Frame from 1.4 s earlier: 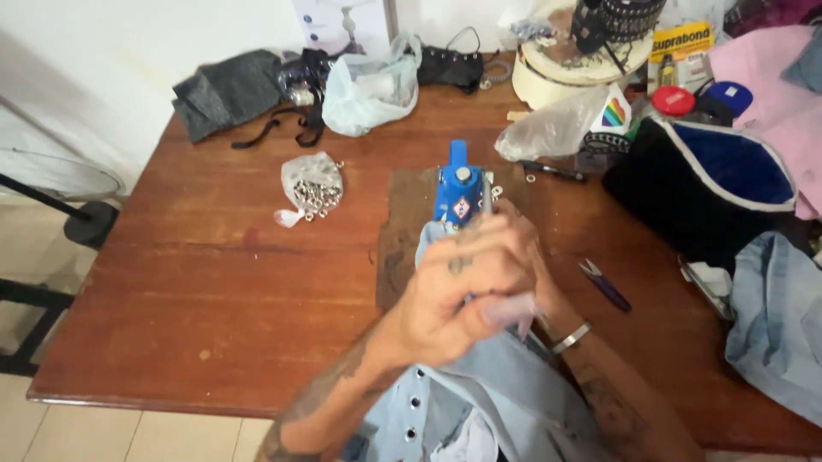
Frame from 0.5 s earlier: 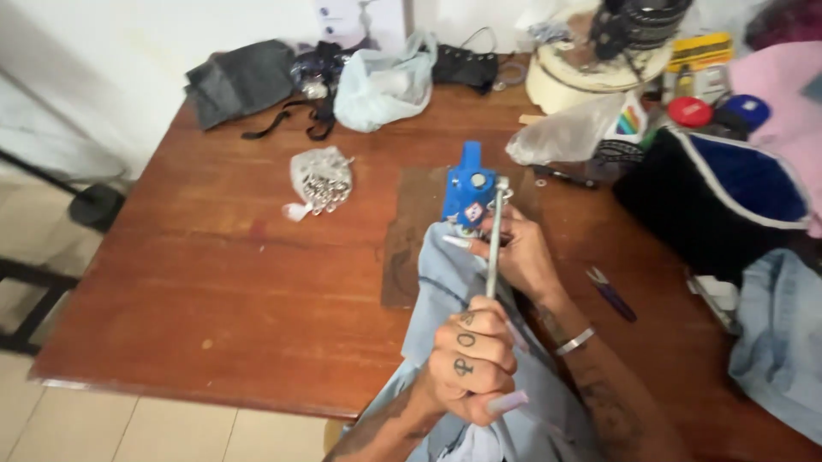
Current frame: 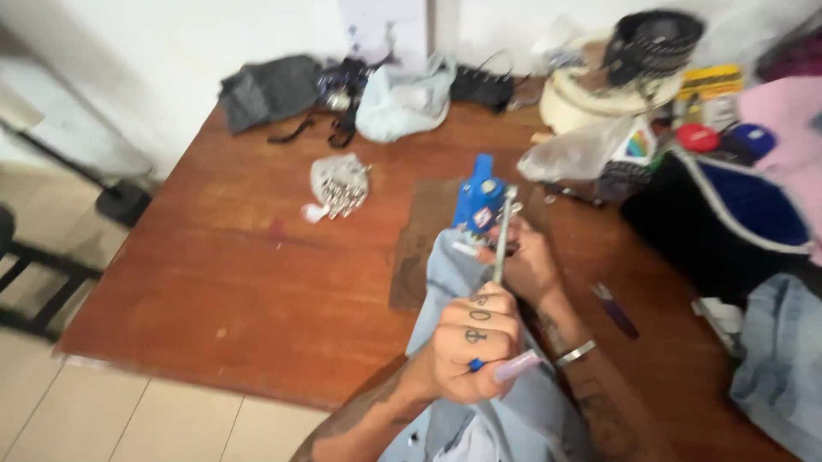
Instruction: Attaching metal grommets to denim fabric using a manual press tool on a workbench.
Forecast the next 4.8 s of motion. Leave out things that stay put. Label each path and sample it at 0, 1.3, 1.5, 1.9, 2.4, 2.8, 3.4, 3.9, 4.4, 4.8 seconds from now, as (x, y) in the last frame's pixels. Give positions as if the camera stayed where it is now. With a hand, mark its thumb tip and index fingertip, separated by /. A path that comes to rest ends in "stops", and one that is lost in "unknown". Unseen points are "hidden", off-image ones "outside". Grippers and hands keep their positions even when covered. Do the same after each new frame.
light blue denim garment with grommets: (456, 346) (475, 339) (471, 348) (463, 367) (459, 421) (446, 431) (448, 410) (456, 391) (461, 389) (441, 400)
metal press lever with blue handle: (498, 276) (526, 87) stops
left hand: (519, 359)/(493, 371) (449, 239)/(445, 232) (432, 260)/(427, 253) (403, 287)/(400, 283) (422, 393)/(420, 388) (410, 400)/(407, 400) (426, 364)/(435, 334) (455, 316)/(452, 310) (442, 347)/(448, 340) (429, 383)/(427, 379)
right hand: (475, 251)/(488, 237) (510, 237)/(514, 233) (505, 261)/(511, 254) (515, 288)/(516, 284) (538, 309)/(551, 303) (480, 373)/(457, 368) (485, 332)/(461, 318) (479, 308)/(482, 279) (521, 289)/(527, 277) (357, 224)/(368, 200)

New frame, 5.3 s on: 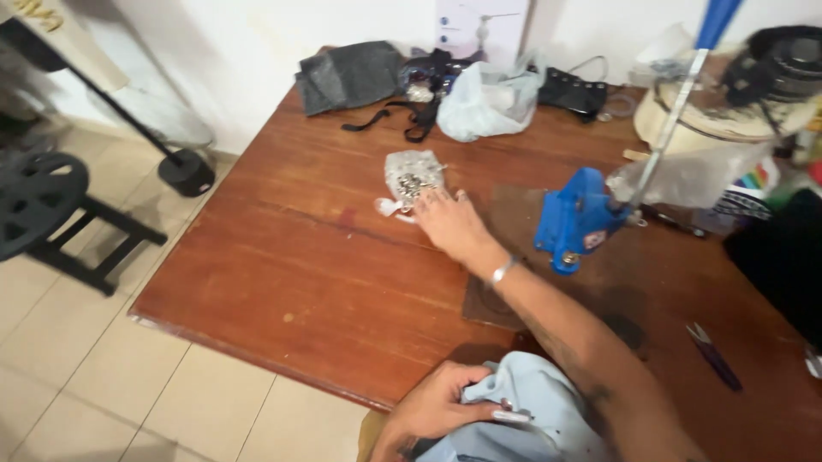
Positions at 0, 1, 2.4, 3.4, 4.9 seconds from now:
light blue denim garment with grommets: (520, 424) (539, 439) (548, 367) (545, 358) (542, 369)
left hand: (509, 409)/(487, 408) (509, 405)/(506, 402) (541, 265)/(545, 262) (546, 243)/(546, 240) (561, 270)/(566, 247)
right hand: (424, 214)/(419, 202) (571, 284)/(585, 253) (586, 263)/(607, 259) (578, 241)/(603, 232) (573, 241)/(597, 234)

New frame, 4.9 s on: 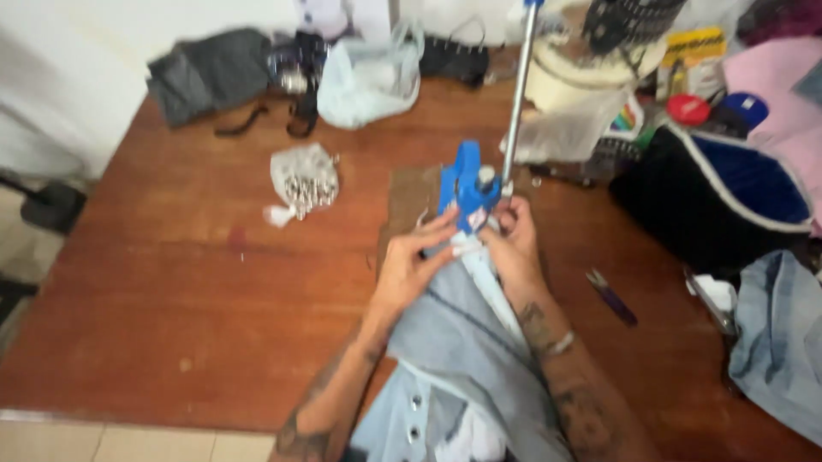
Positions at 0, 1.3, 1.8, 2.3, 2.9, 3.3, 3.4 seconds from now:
right hand: (473, 216)/(495, 204) (564, 184)/(572, 186) (508, 187)/(529, 186) (518, 179)/(540, 189) (533, 202)/(549, 205) (463, 237)/(472, 228) (465, 238)/(473, 228)

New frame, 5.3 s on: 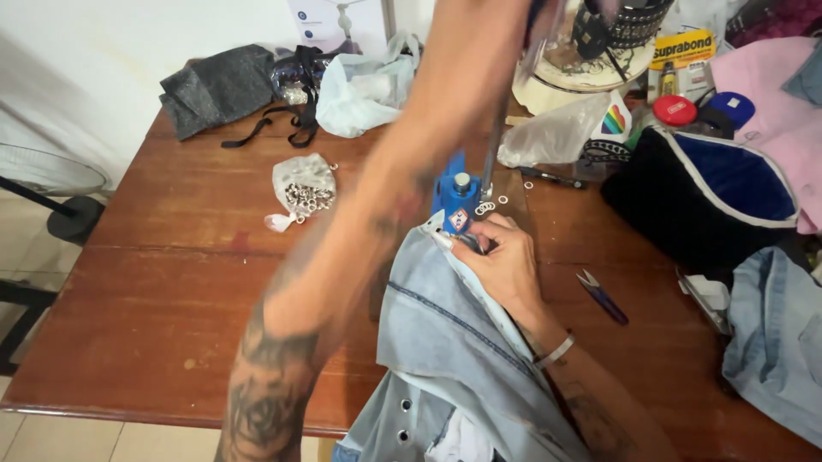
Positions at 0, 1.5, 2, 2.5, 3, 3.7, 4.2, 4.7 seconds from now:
light blue denim garment with grommets: (456, 346) (443, 337) (437, 340) (463, 356) (454, 353) (459, 350) (460, 432) (470, 437)
metal press lever with blue handle: hidden (491, 291) (489, 300) hidden (504, 56) (546, 203) stops
right hand: (451, 238)/(460, 241) (458, 249)/(465, 237) (458, 249)/(465, 238) (456, 247)/(468, 249) (467, 253)/(474, 229) (502, 227)/(501, 230) (493, 384)/(479, 342) (548, 338)/(531, 331)

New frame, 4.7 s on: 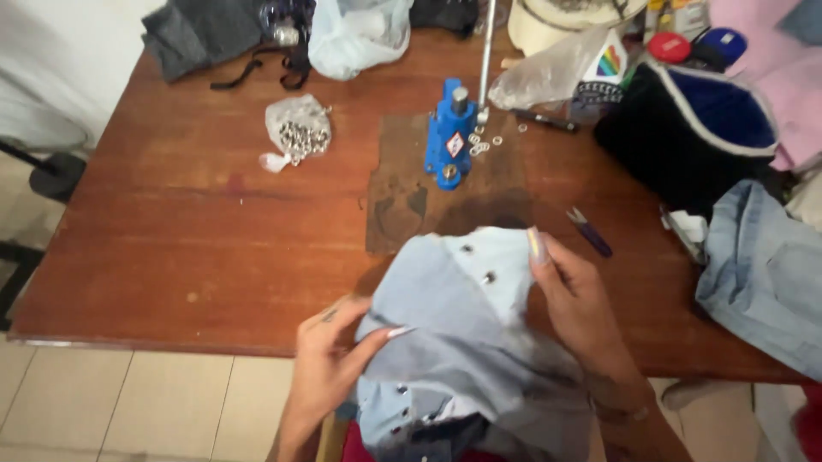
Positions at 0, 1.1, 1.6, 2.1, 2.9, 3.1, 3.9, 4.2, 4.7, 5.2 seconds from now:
light blue denim garment with grommets: (462, 340) (361, 362) (405, 395) (553, 292) (489, 318) (485, 311) (471, 300) (469, 294) (497, 333) (704, 311)
left hand: (397, 333)/(388, 311) (189, 358)/(165, 395) unknown
right hand: (536, 252)/(521, 249) (523, 341)/(536, 343) (502, 340)/(488, 315) (659, 110)/(673, 57) (521, 225)/(506, 183) (545, 229)/(534, 201) (517, 194)/(518, 176) (506, 201)/(514, 175) (574, 243)/(565, 211) unknown

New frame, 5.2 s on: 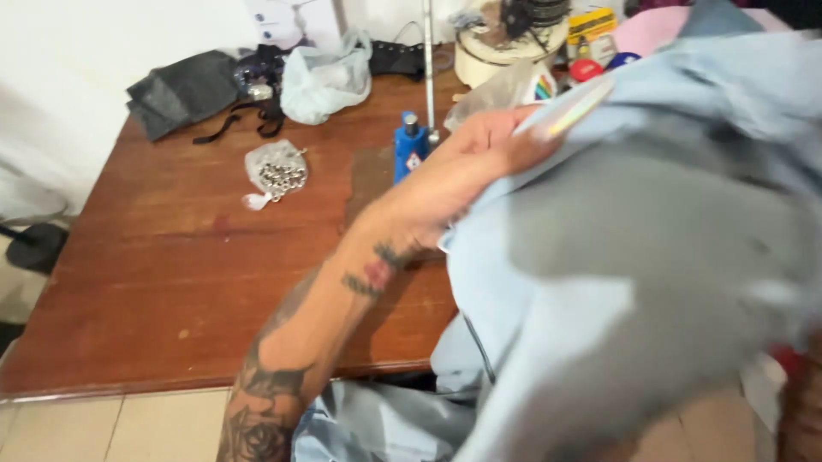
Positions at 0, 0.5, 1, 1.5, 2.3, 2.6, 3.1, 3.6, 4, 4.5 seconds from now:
light blue denim garment with grommets: (604, 269) (479, 290) (492, 311) (487, 342) (490, 351) (496, 368) (484, 345) (457, 331) (443, 328) (435, 312)
left hand: (544, 175)/(582, 142) (444, 215)/(447, 205) (506, 240)/(497, 252) (476, 335)/(484, 330) (443, 266)/(488, 253) (476, 302)/(494, 285) (458, 321)/(465, 311) (437, 284)/(440, 280) (422, 261)/(427, 261) (421, 259)/(423, 265)

